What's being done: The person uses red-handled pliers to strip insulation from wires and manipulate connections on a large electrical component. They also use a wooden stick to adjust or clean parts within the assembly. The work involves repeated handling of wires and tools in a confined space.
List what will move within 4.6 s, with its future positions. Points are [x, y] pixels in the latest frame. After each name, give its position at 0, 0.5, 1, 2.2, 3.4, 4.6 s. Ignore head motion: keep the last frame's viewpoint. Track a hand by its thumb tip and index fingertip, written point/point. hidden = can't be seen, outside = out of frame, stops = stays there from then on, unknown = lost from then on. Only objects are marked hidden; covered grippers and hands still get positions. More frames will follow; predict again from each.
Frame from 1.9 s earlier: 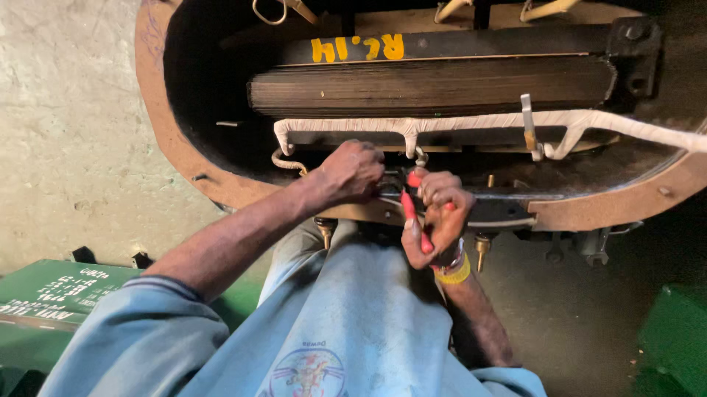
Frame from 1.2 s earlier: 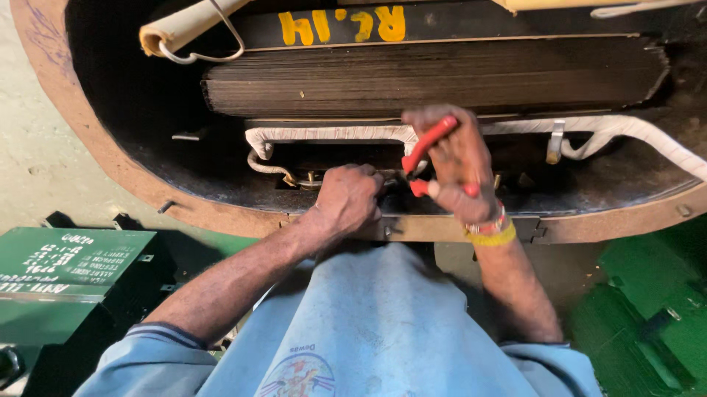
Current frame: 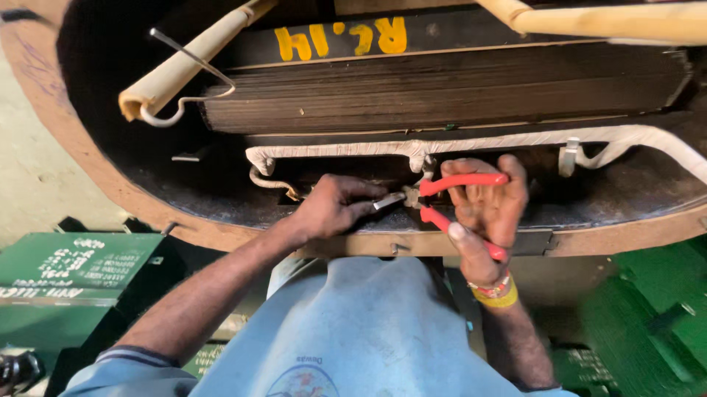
red-handled pliers: [433, 201] [408, 182] [399, 160] [435, 159] [425, 150] [406, 138]
wrapped lead wire with forked metal end: [404, 193] [398, 188] [394, 188] [381, 196] [387, 211] hidden
left hand: [372, 211]/[384, 190] [363, 210]/[379, 193] [365, 216]/[379, 194] [447, 211]/[468, 203] [456, 199]/[472, 182] [451, 185]/[447, 147]
right hand: [450, 228]/[505, 162] [440, 217]/[484, 126] [434, 193]/[451, 118] [483, 163]/[473, 109] [478, 160]/[442, 85] [449, 134]/[402, 107]

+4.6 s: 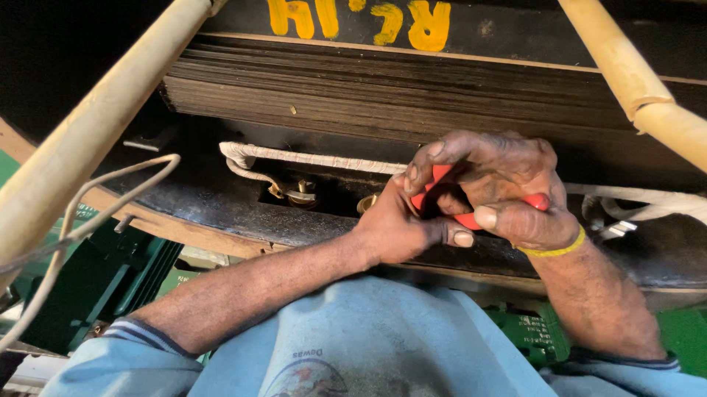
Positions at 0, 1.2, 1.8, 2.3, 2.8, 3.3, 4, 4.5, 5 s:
red-handled pliers: [442, 205] [422, 196] [435, 186] [425, 173] [424, 190] [443, 203] [438, 224] [440, 229] [442, 244]
wrapped lead wire with forked metal end: hidden [406, 235] [406, 225] [405, 217] [401, 225] [402, 230] [402, 237] [410, 239] [405, 256]
left hand: [470, 237]/[474, 181] [448, 186]/[460, 187] [488, 232]/[460, 139] [449, 215]/[460, 206] [445, 209]/[457, 195] [461, 219]/[449, 153] [440, 174]/[470, 189] [444, 194]/[465, 213] [452, 274]/[460, 253]
right hand: [499, 219]/[445, 159] [508, 197]/[426, 113] [483, 197]/[425, 134] [441, 172]/[424, 106] [439, 163]/[422, 90] [496, 217]/[418, 140] [488, 238]/[475, 113] [479, 243]/[478, 128] [466, 245]/[442, 179]

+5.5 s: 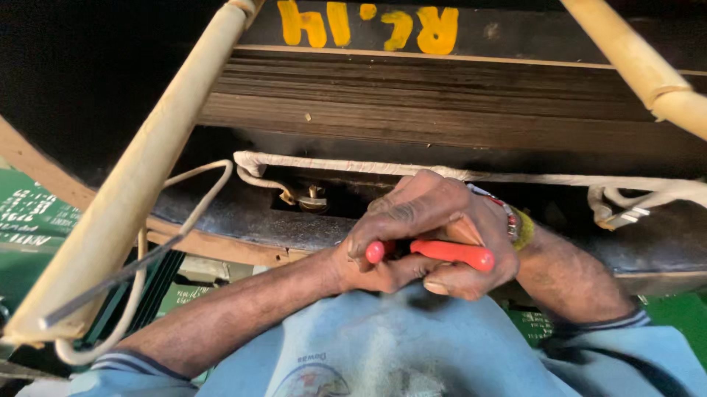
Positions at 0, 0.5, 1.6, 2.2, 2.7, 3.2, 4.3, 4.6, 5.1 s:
red-handled pliers: [407, 247] [393, 193] [497, 195] [439, 230] [422, 198] [421, 202] [438, 202] [429, 209] [413, 216]
wrapped lead wire with forked metal end: [455, 176] [400, 235] [410, 194] [406, 209] [403, 196] [398, 190] [426, 186] [402, 181] [398, 186]
left hand: [422, 259]/[432, 208] [399, 170]/[419, 174] [388, 254]/[379, 203] [389, 250]/[389, 214] [363, 227]/[382, 204] [362, 215]/[379, 181] [412, 201]/[409, 187] [377, 182]/[366, 189] [395, 185]/[390, 192]
right hand: [436, 266]/[357, 227] [427, 205]/[341, 147] [581, 279]/[657, 115] [451, 282]/[439, 209] [432, 231]/[430, 148] [425, 217]/[446, 136] [449, 232]/[438, 182] [438, 235]/[427, 189] [411, 233]/[401, 188]

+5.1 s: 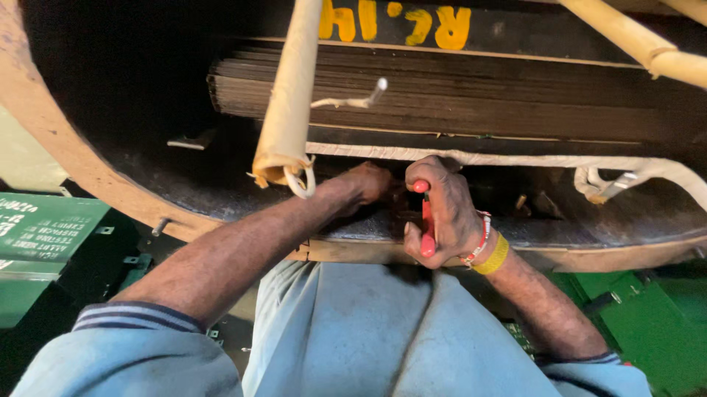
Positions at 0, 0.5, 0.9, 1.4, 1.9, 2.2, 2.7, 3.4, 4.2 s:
red-handled pliers: [425, 206] [429, 178] [407, 179] [470, 224] [453, 201] [462, 204] [447, 190] [422, 168] [562, 249]
wrapped lead wire with forked metal end: [402, 190] [409, 176] [392, 174] [414, 195] [417, 189] [409, 175] [394, 171] [400, 158] [413, 179]
left hand: [397, 191]/[391, 198] [393, 179]/[372, 183] [379, 191]/[374, 182] [372, 190]/[371, 188] [374, 186]/[376, 185] [375, 198]/[375, 186] [384, 218]/[386, 173] [388, 222]/[379, 201] [388, 246]/[371, 197]
right hand: [422, 223]/[416, 178] [440, 214]/[424, 177] [407, 205]/[392, 166] [490, 285]/[548, 281] [458, 224]/[492, 208] [487, 264]/[544, 269] [468, 249]/[520, 251] [405, 203]/[418, 189] [594, 312]/[667, 316]

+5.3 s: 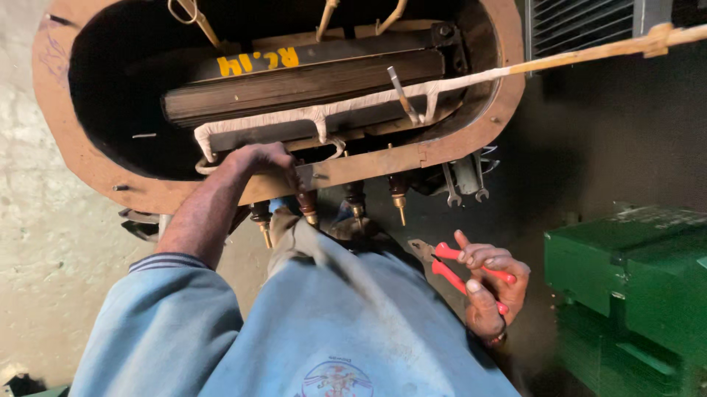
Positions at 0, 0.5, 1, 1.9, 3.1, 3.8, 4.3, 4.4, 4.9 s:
red-handled pliers: [444, 260] [484, 243] [474, 214] [476, 144] hidden hidden hidden hidden hidden
wrapped lead wire with forked metal end: [329, 156] [310, 143] stops
wrapped lead wire with flat metal end: [405, 105] [405, 105] [391, 100] [392, 104] [384, 146] [388, 132] [369, 157] [367, 158] [376, 146]
left hand: [290, 167]/[291, 163] [316, 156]/[312, 138] [386, 82]/[397, 62] [390, 86]/[379, 89] [388, 131]/[381, 129] [396, 111]/[393, 129] [398, 121]/[398, 133] [397, 128]/[396, 135] [395, 137]/[396, 145]
right hand: [472, 280]/[491, 259] [525, 205]/[512, 199] [456, 219]/[462, 211] [461, 143]/[478, 128] [391, 148]/[396, 151] [399, 126]/[398, 122] [402, 123]/[409, 118] [401, 121]/[407, 116] [373, 90]/[374, 69]

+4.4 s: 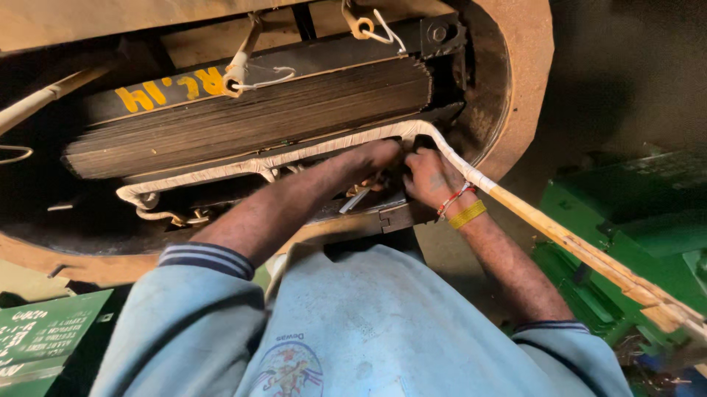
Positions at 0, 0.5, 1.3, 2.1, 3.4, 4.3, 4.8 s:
wrapped lead wire with flat metal end: [368, 190] [374, 191] [391, 200] [358, 194] [318, 197] [319, 187] [333, 173]
left hand: [404, 165]/[401, 174] [402, 169]/[404, 173] [402, 178]/[397, 180] [368, 189]/[367, 194] [288, 211]/[289, 198] [289, 209]/[288, 195] [286, 212]/[280, 200]
right hand: [405, 179]/[414, 171] [351, 232]/[354, 198] [356, 237]/[369, 240] [330, 226]/[315, 214] [323, 188]/[333, 177] [330, 187]/[338, 180] [392, 207]/[389, 198]

